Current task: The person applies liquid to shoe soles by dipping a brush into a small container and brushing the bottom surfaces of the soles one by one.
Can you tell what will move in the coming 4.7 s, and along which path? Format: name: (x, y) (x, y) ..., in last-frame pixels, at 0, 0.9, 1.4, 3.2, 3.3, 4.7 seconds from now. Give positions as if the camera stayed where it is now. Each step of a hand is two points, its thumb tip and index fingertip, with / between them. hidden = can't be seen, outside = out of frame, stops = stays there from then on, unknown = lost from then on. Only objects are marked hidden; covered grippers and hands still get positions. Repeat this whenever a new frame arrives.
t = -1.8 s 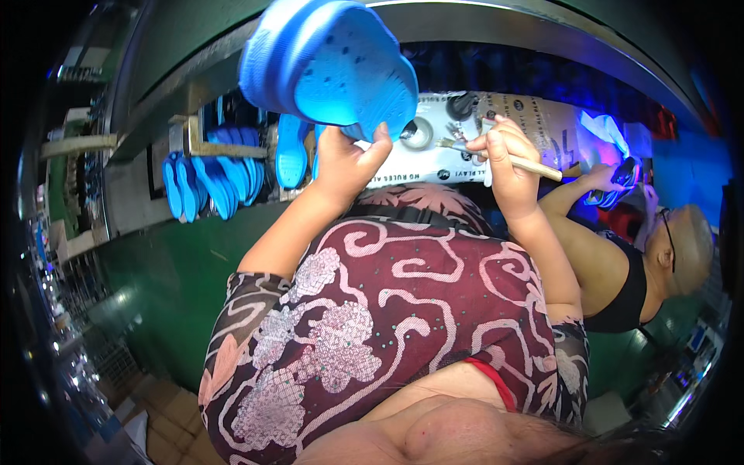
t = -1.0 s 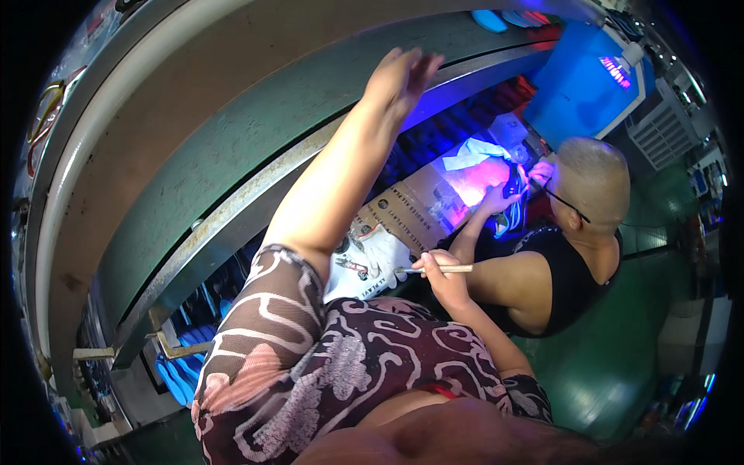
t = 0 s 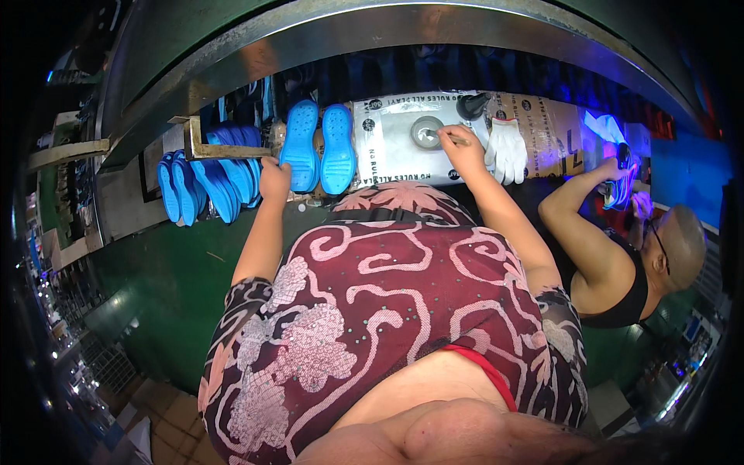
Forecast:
wooden-handled brush: (449, 138) (454, 139) (493, 170) (517, 172) (528, 174) (488, 154)
blue shoe sole: (300, 146) (267, 157) (371, 77) (407, 78) (395, 66) hidden
left hand: (286, 166)/(270, 160) (301, 184)/(278, 167) (391, 143)/(361, 103) (398, 142)/(387, 111) (396, 139)/(380, 104) (294, 162)/(285, 142)
right hand: (440, 134)/(442, 133) (452, 130)/(447, 134) (486, 157)/(475, 160) (519, 158)/(508, 167) (529, 159)/(515, 167) (497, 139)/(479, 145)

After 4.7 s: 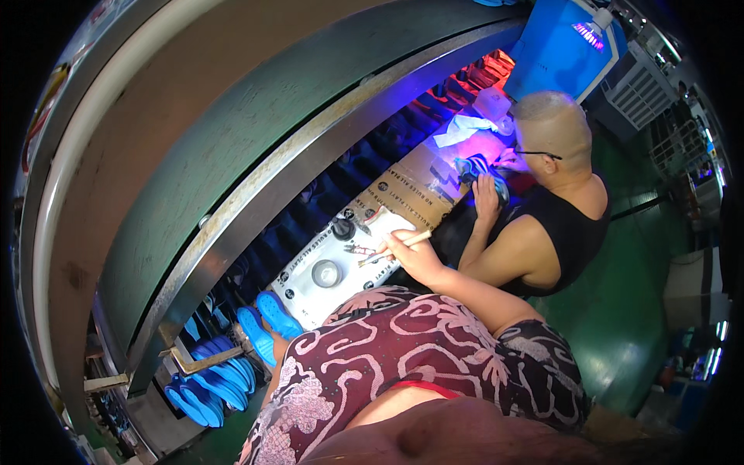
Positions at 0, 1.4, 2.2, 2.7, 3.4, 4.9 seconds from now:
wooden-handled brush: (398, 246) (349, 268) (349, 273) (352, 268) (415, 249) (348, 259)
blue shoe sole: (279, 316) (238, 301) (246, 305) (258, 311) (388, 46) hidden
blue shoe sole: (256, 335) (256, 335) (256, 335) hidden hidden (232, 335)
left hand: (289, 334)/(274, 324) (295, 302)/(276, 293) (300, 295)/(287, 284) (299, 292)/(289, 284) (356, 75)/(362, 78) (275, 345)/(262, 339)
right hand: (395, 233)/(389, 246) (333, 265)/(339, 271) (332, 275)/(342, 276) (335, 265)/(343, 270) (408, 235)/(404, 247) (337, 246)/(340, 261)

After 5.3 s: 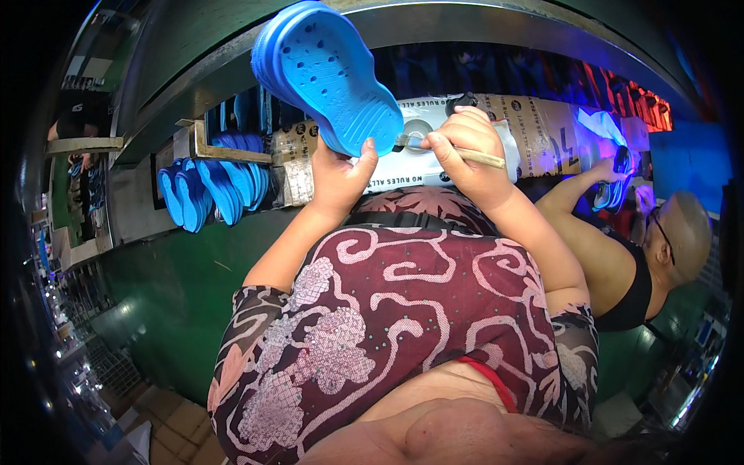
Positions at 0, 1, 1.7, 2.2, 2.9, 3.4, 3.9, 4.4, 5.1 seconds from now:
wooden-handled brush: (453, 151) (461, 154) (525, 189) (514, 187) hidden hidden hidden hidden (501, 83)
blue shoe sole: (328, 81) (341, 94) (550, 76) hidden hidden hidden hidden hidden hidden
stack of blue shoe soles: (220, 189) (220, 189) hidden hidden (245, 149) (284, 125) (338, 162) (375, 114) (391, 84)
stack of blue shoe soles: (248, 179) (248, 179) (248, 179) (248, 179) (248, 179) (319, 109) (347, 132) (403, 99) (416, 83)
blue shoe sole: hidden hidden hidden hidden (271, 137) (322, 108) (348, 136) (401, 107) (399, 98)
blue shoe sole: hidden hidden hidden hidden (242, 147) (279, 124) (336, 160) (374, 111) (394, 80)
left hand: (372, 143)/(350, 118) (379, 140)/(361, 113) (493, 118)/(504, 86) (548, 32)/(550, 25) (252, 174)/(231, 185) (279, 121)/(280, 132) (343, 167)/(343, 170) (375, 120)/(362, 127) (386, 115)/(379, 109)
right hand: (436, 136)/(435, 147) (445, 141)/(441, 148) (530, 171)/(517, 178) (519, 171)/(504, 176) (381, 110)/(375, 105) (344, 126)/(346, 121) (370, 137)/(367, 122) (423, 121)/(422, 116) (504, 72)/(487, 80)

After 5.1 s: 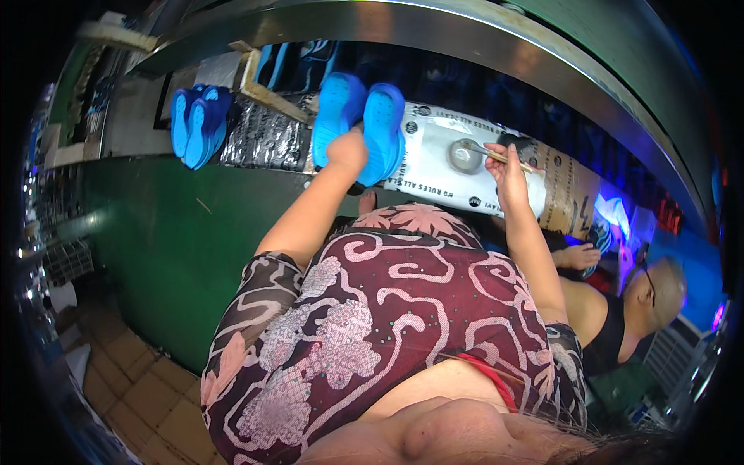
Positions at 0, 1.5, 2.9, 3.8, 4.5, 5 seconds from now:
wooden-handled brush: (500, 157) (515, 175) (498, 197) (493, 196) (543, 215) (535, 236)
blue shoe sole: (380, 131) (377, 148) (404, 105) (396, 106) (456, 73) (703, 154)
left hand: (359, 147)/(354, 137) (361, 159)/(357, 152) (421, 162)/(415, 138) (421, 159)/(416, 132) (432, 150)/(420, 94) (669, 107)/(662, 104)
right hand: (509, 146)/(485, 147) (523, 164)/(510, 166) (483, 184)/(485, 190) (487, 178)/(481, 184) (536, 196)/(527, 198) (543, 223)/(530, 223)

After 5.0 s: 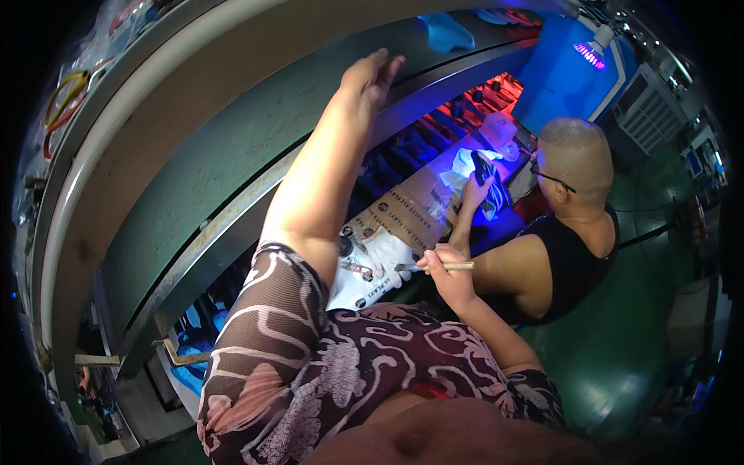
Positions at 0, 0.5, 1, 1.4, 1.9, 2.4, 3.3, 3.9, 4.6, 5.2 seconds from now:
wooden-handled brush: (436, 267) (411, 270) (356, 273) (347, 278) (293, 297) (296, 298) (301, 303) (307, 296) (375, 272) (401, 276)
blue shoe sole: (257, 357) (257, 357) (242, 335) (224, 340) (193, 320) (203, 305) (214, 298) (217, 296) (219, 255) (436, 23)
left hand: (392, 58)/(393, 63) (251, 302)/(249, 301) (257, 352)/(249, 352) (255, 355)/(259, 354) (256, 335)/(248, 328) (263, 325)/(252, 316) (267, 317)/(251, 307) (263, 316)/(241, 303) (252, 316)/(260, 287) (343, 149)/(358, 144)
right hand: (428, 253)/(424, 264) (401, 258)/(398, 268) (345, 260)/(347, 274) (339, 261)/(342, 277) (278, 291)/(288, 301) (282, 296)/(291, 301) (287, 299)/(295, 304) (289, 289)/(298, 296) (358, 269)/(358, 282) (394, 261)/(390, 271)

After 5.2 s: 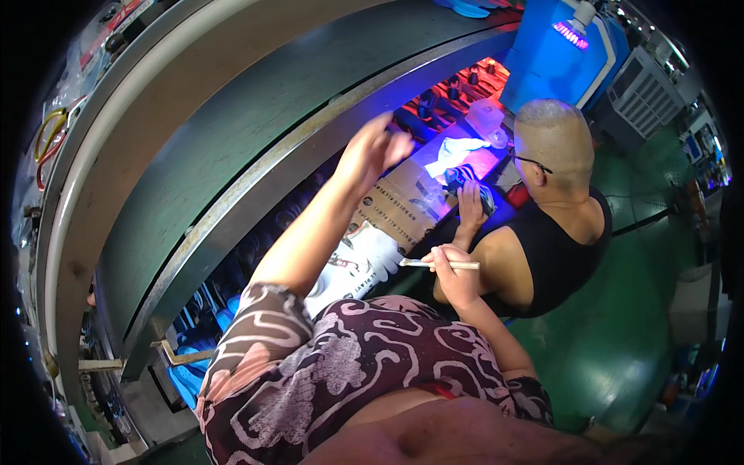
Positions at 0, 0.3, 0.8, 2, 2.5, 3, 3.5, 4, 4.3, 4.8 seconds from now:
wooden-handled brush: (439, 264) (406, 255) (350, 278) (291, 309) (303, 301) (303, 297) (294, 303) (306, 285) (300, 293) (308, 286)
blue shoe sole: (253, 337) (253, 337) (253, 337) (203, 309) (202, 301) (200, 308) (199, 304) (196, 296) (199, 295) (207, 296)
left hand: (378, 131)/(390, 126) (277, 309)/(266, 298) (266, 337)/(258, 330) (259, 324)/(240, 309) (260, 319)/(239, 303) (261, 317)/(239, 306) (259, 309)/(240, 296) (251, 304)/(235, 294) (255, 306)/(235, 293) (258, 308)/(242, 296)
right hand: (433, 250)/(427, 259) (393, 245)/(389, 258) (337, 265)/(340, 279) (275, 308)/(285, 312) (284, 299)/(295, 301) (285, 295)/(296, 300) (278, 299)/(289, 301) (288, 277)/(295, 287) (282, 290)/(290, 293) (290, 285)/(297, 288)

